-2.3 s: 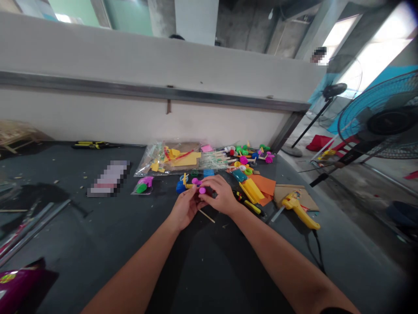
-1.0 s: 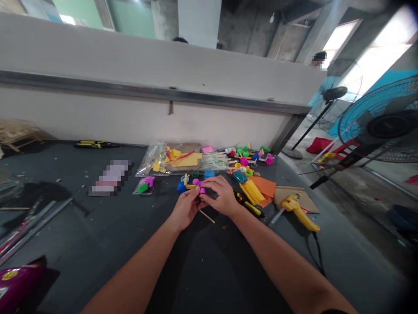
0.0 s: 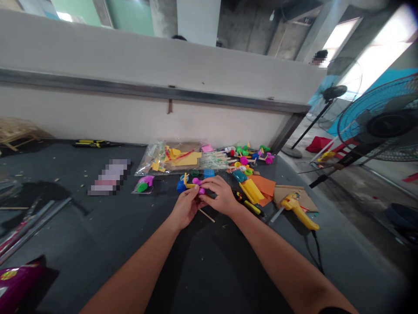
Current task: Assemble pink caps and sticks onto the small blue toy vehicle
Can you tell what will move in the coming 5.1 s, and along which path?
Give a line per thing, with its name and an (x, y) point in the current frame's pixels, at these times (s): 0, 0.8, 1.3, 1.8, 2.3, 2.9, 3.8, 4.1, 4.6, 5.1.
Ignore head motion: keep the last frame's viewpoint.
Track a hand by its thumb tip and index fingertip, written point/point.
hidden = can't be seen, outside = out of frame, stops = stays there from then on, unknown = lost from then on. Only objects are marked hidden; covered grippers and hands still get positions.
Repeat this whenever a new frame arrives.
pink cap with short stick: (202, 191) (202, 190) (202, 189) (202, 188) (203, 189) (203, 189) (212, 185) (217, 190) (198, 207) (197, 206)
left hand: (201, 186)/(202, 190) (202, 187)/(203, 190) (201, 187)/(202, 190) (199, 187)/(201, 188) (201, 187)/(203, 189) (199, 186)/(201, 188) (220, 215)/(223, 217) (208, 207)/(211, 209) (193, 208)/(195, 207) (196, 208)/(197, 205)
right hand: (201, 196)/(200, 189) (202, 195)/(199, 187) (201, 194)/(200, 187) (202, 192)/(202, 186) (202, 193)/(201, 186) (202, 194)/(201, 187) (212, 189)/(209, 182) (217, 194)/(214, 189) (197, 212)/(194, 202) (197, 212)/(195, 202)

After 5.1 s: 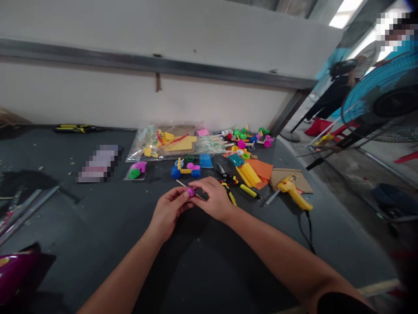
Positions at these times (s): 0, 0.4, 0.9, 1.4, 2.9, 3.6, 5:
yellow hot glue gun: (292, 191) (292, 191) (292, 191) (292, 191) (302, 178) (227, 196) (220, 209)
right hand: (192, 198)/(188, 187) (193, 195)/(191, 189) (192, 197)/(190, 190) (191, 199)/(189, 191) (288, 191)/(285, 178) (221, 209)/(215, 208) (210, 221)/(214, 228)

